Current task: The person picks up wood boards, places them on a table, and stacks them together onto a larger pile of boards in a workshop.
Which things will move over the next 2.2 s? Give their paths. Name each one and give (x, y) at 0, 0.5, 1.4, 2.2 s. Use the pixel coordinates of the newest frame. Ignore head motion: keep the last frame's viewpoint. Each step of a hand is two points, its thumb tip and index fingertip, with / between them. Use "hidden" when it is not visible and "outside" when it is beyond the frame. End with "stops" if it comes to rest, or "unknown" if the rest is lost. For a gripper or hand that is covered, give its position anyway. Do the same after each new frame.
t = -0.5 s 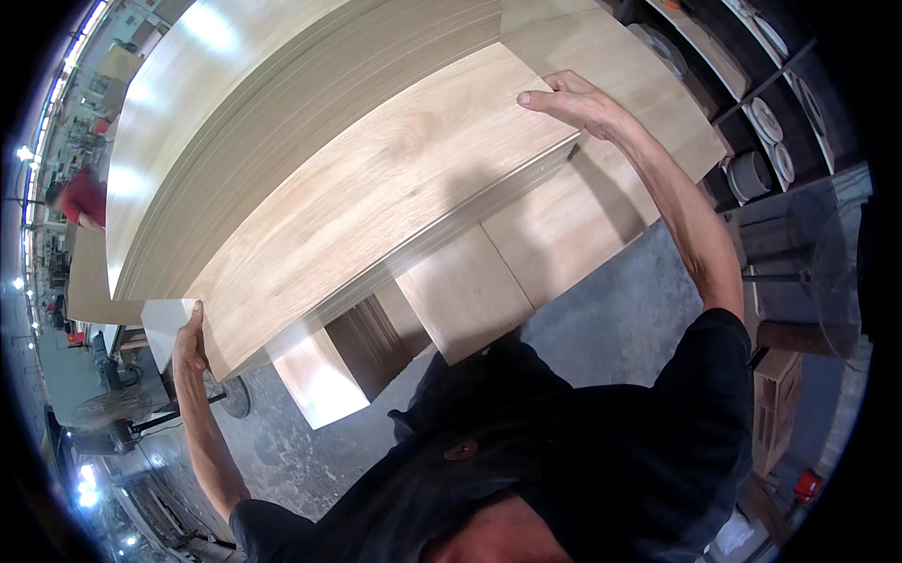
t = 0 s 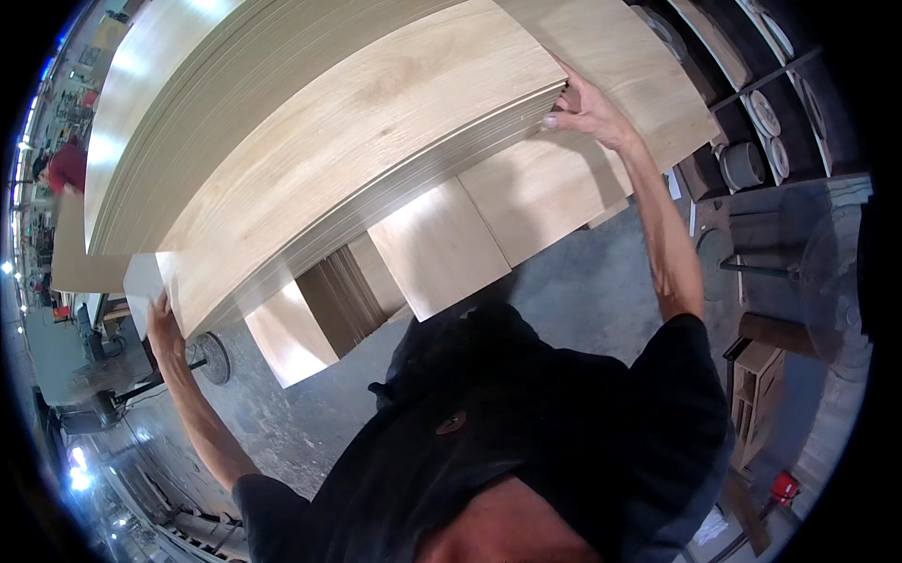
bunch of long light wood boards: (352, 152) (337, 154) (288, 185) (310, 147)
left hand: (155, 298)/(176, 286) (205, 332)/(193, 320) (198, 307)/(187, 289) (203, 279)/(203, 278)
right hand: (545, 114)/(535, 56) (538, 96)/(530, 54) (590, 51)/(570, 34) (600, 34)/(593, 39)

